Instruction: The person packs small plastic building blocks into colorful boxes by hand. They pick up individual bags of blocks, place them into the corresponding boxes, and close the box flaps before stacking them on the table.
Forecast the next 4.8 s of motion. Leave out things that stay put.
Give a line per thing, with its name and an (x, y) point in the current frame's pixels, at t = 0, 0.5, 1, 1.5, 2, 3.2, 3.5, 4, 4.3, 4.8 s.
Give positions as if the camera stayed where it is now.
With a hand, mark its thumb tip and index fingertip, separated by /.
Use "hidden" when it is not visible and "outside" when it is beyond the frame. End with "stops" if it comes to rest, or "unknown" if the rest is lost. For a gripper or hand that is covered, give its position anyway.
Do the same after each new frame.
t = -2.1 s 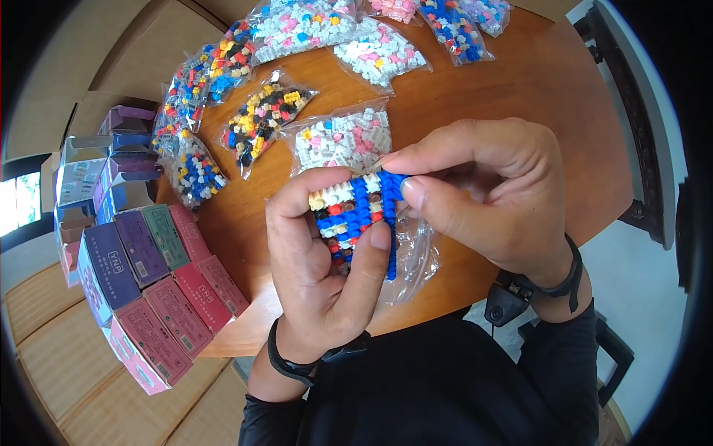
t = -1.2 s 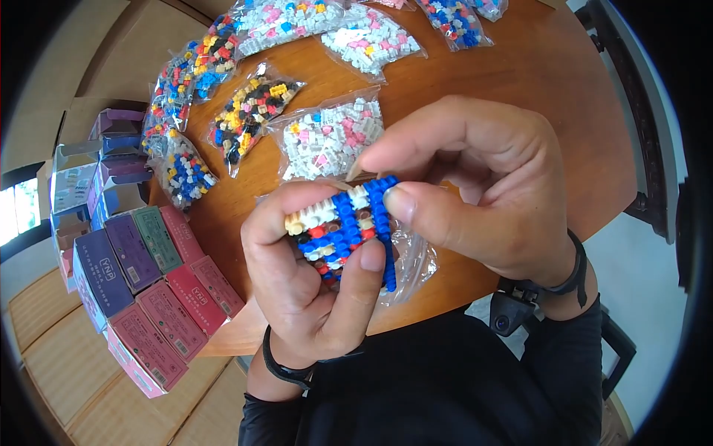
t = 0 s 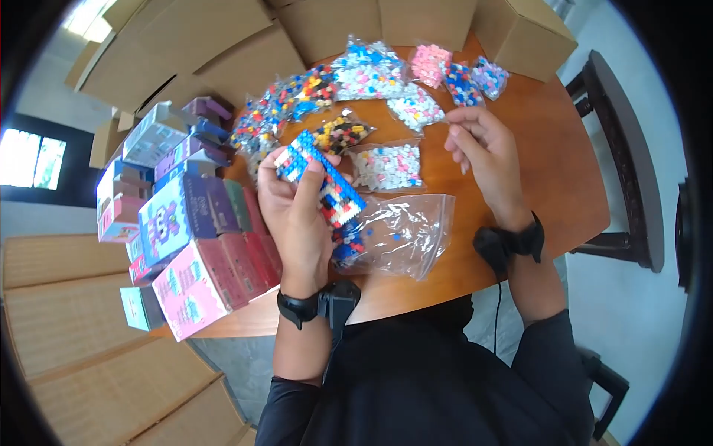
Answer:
multicolored block panel: (320, 178) (337, 182) (304, 186) (296, 187) (341, 184) (333, 179) (330, 177) (334, 179) (334, 180) (349, 154)
clear zip bag of blue, red and white blocks: (392, 234) (385, 246) (362, 255) (385, 233) (379, 232) (371, 224) stops
small blue block: hidden hidden hidden hidden hidden hidden (444, 192) (446, 179) (434, 164) (421, 149)
small blue block: hidden hidden hidden hidden hidden hidden (432, 199) (457, 196) (443, 178) (434, 189)
small blue block: hidden hidden hidden hidden hidden hidden (454, 205) (446, 192) (442, 186) (435, 177)
left hand: (316, 162)/(301, 145) (333, 157)/(332, 147) (289, 163)/(293, 146) (290, 163)/(284, 150) (339, 158)/(342, 148) (336, 156)/(328, 145) (329, 155)/(322, 145) (338, 161)/(324, 152) (344, 174)/(331, 164) (359, 130)/(347, 120)
right hand: (455, 130)/(448, 128) (435, 258)/(428, 253) (404, 258)/(378, 249) (419, 245)/(406, 218) (387, 245)/(365, 225) (418, 216)/(407, 209) (451, 188)/(445, 179) (451, 181)/(448, 177) (441, 168)/(439, 162) (449, 161)/(449, 160)

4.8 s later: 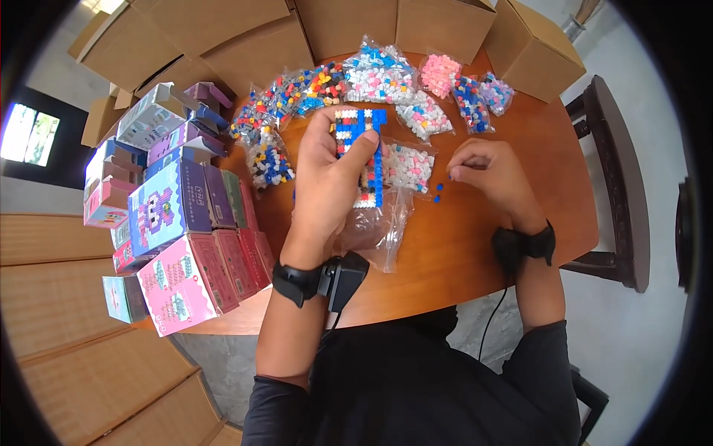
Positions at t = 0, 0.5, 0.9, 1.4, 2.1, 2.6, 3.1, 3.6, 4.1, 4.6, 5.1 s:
multicolored block panel: (361, 156) (379, 177) (377, 171) (379, 170) (387, 172) stops
small blue block: (431, 159) (419, 140) (405, 154) (412, 152) (410, 156) (412, 156) (411, 158) stops
left hand: (374, 133)/(362, 121) (389, 154)/(385, 144) (381, 151)/(383, 138) (388, 151)/(387, 142) (400, 159)/(396, 146) (401, 162)/(396, 149) (405, 162)/(396, 151) (405, 164)/(397, 152) (404, 163)/(395, 153) (404, 163)/(395, 152) (408, 169)/(396, 156)
right hand: (454, 172)/(453, 171) (430, 132)/(419, 136) (417, 151)/(409, 146) (416, 160)/(407, 143) (415, 164)/(416, 132) (417, 164)/(420, 132) (418, 166)/(422, 131) (419, 166)/(429, 129) (418, 167)/(428, 131) (417, 166)/(429, 131) (422, 167)/(417, 137)

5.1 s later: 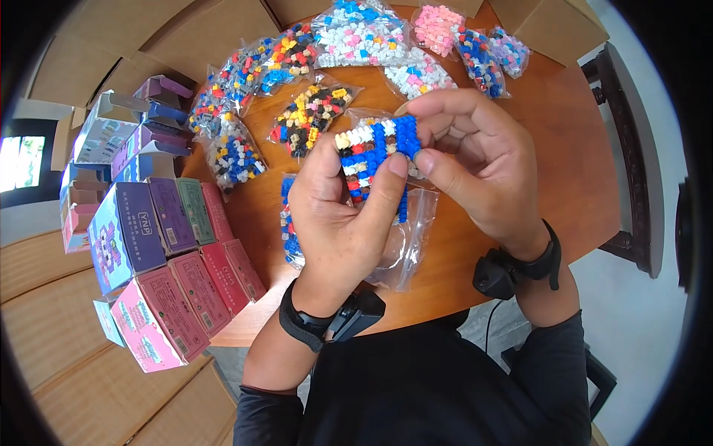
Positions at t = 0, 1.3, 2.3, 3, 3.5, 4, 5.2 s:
right hand: (422, 156)/(413, 110) (421, 163)/(418, 105) (437, 159)/(451, 123) (424, 166)/(430, 124) (431, 158)/(438, 101) (426, 158)/(434, 107) (428, 157)/(412, 118)

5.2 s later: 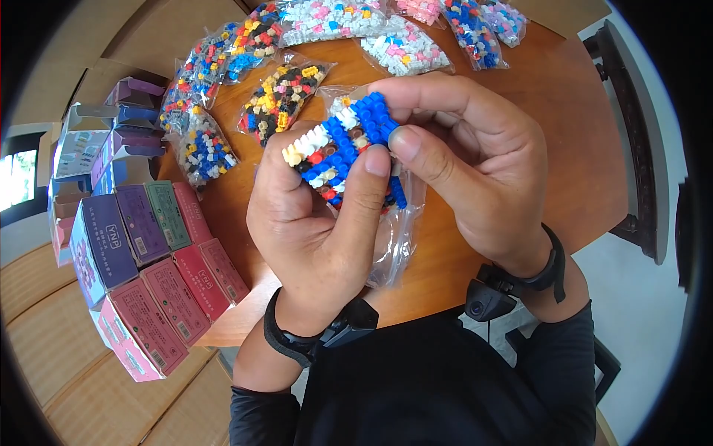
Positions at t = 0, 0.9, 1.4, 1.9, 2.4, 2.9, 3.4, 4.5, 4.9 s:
multicolored block panel: (346, 154) (349, 155) (347, 155) (354, 155) (352, 156) (355, 164) (363, 164) (360, 177) (350, 175)
small blue block: (388, 130) (387, 131) (386, 130) (390, 133) (392, 134) (393, 126) (392, 134) (400, 144) (396, 149)
left hand: (382, 152)/(349, 132) (382, 152)/(350, 137) (383, 154)/(351, 138) (384, 158)/(355, 147) (388, 158)/(357, 138) (370, 149)/(346, 108) (378, 168)/(359, 114) (385, 174)/(355, 132) (378, 177)/(351, 139)
right hand: (403, 137)/(379, 88) (404, 139)/(386, 89) (402, 140)/(379, 90) (405, 141)/(383, 90) (405, 137)/(382, 87) (406, 135)/(398, 78) (405, 146)/(411, 89) (407, 163)/(436, 94) (404, 166)/(451, 98)

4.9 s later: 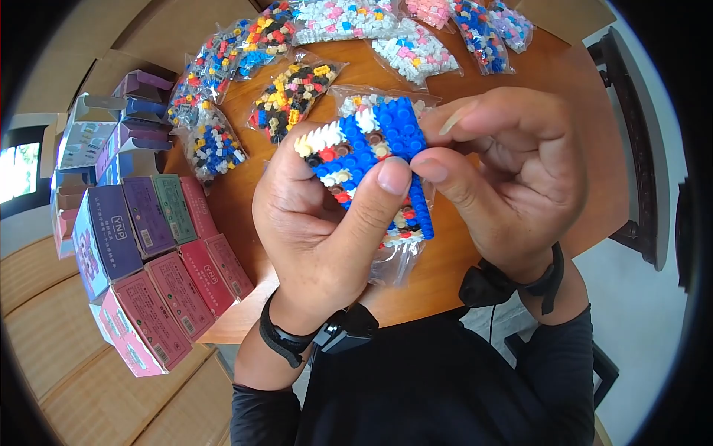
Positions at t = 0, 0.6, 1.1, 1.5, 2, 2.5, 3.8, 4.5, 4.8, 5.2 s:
multicolored block panel: (370, 169) (364, 165) (368, 161) (367, 161) (367, 163) (372, 161) (385, 185) (370, 191) stops
small blue block: (414, 146) (413, 146) (417, 145) (417, 147) (422, 148) (424, 146) (422, 127) (407, 138) (410, 142) (410, 144)
left hand: (398, 172)/(371, 135) (403, 174)/(365, 145) (403, 170)/(369, 146) (404, 173)/(371, 149) (404, 173)/(375, 151) (417, 184)/(375, 139) (382, 146)/(388, 119) (385, 157)/(375, 132) (386, 156)/(371, 134) (394, 159)/(375, 136)
right hand: (420, 163)/(468, 100) (420, 167)/(467, 113) (425, 163)/(430, 78) (428, 170)/(421, 107) (427, 175)/(422, 110) (431, 167)/(423, 115) (437, 139)/(427, 111) (427, 141)/(416, 113) (428, 150)/(421, 127) (429, 153)/(422, 131)

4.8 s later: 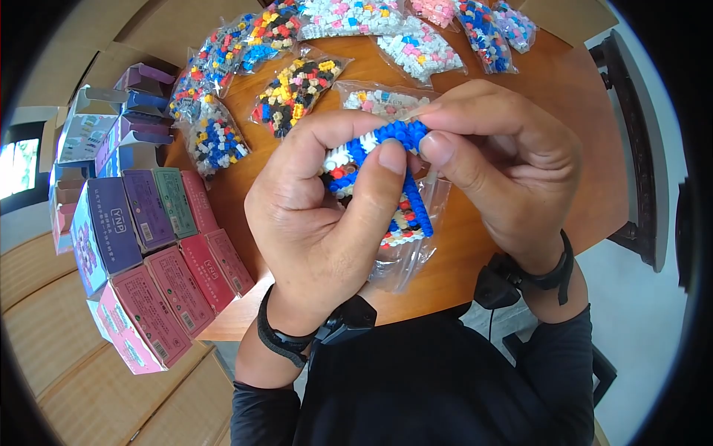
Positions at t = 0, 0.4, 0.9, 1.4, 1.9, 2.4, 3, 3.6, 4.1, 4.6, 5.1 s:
multicolored block panel: (379, 183) (380, 181) (373, 178) (373, 177) (374, 178) (374, 181) (377, 184) (377, 185) (371, 189) (370, 188) (399, 206)
small blue block: (418, 134) (418, 136) (416, 136) (416, 135) (418, 139) (417, 138) (418, 142) stops
left hand: (394, 148)/(380, 126) (402, 150)/(383, 128) (394, 151)/(375, 132) (397, 154)/(374, 132) (397, 157)/(374, 135) (399, 162)/(376, 140) (404, 163)/(378, 145) (402, 165)/(381, 144) (404, 166)/(377, 148) (400, 168)/(374, 149) (423, 189)/(388, 157)
right hand: (435, 143)/(430, 119) (437, 146)/(431, 123) (433, 147)/(427, 125) (432, 148)/(427, 125) (436, 150)/(431, 128) (435, 149)/(429, 128) (435, 152)/(429, 132) (438, 157)/(432, 136) (440, 156)/(431, 131) (441, 157)/(431, 133) (442, 141)/(436, 119)

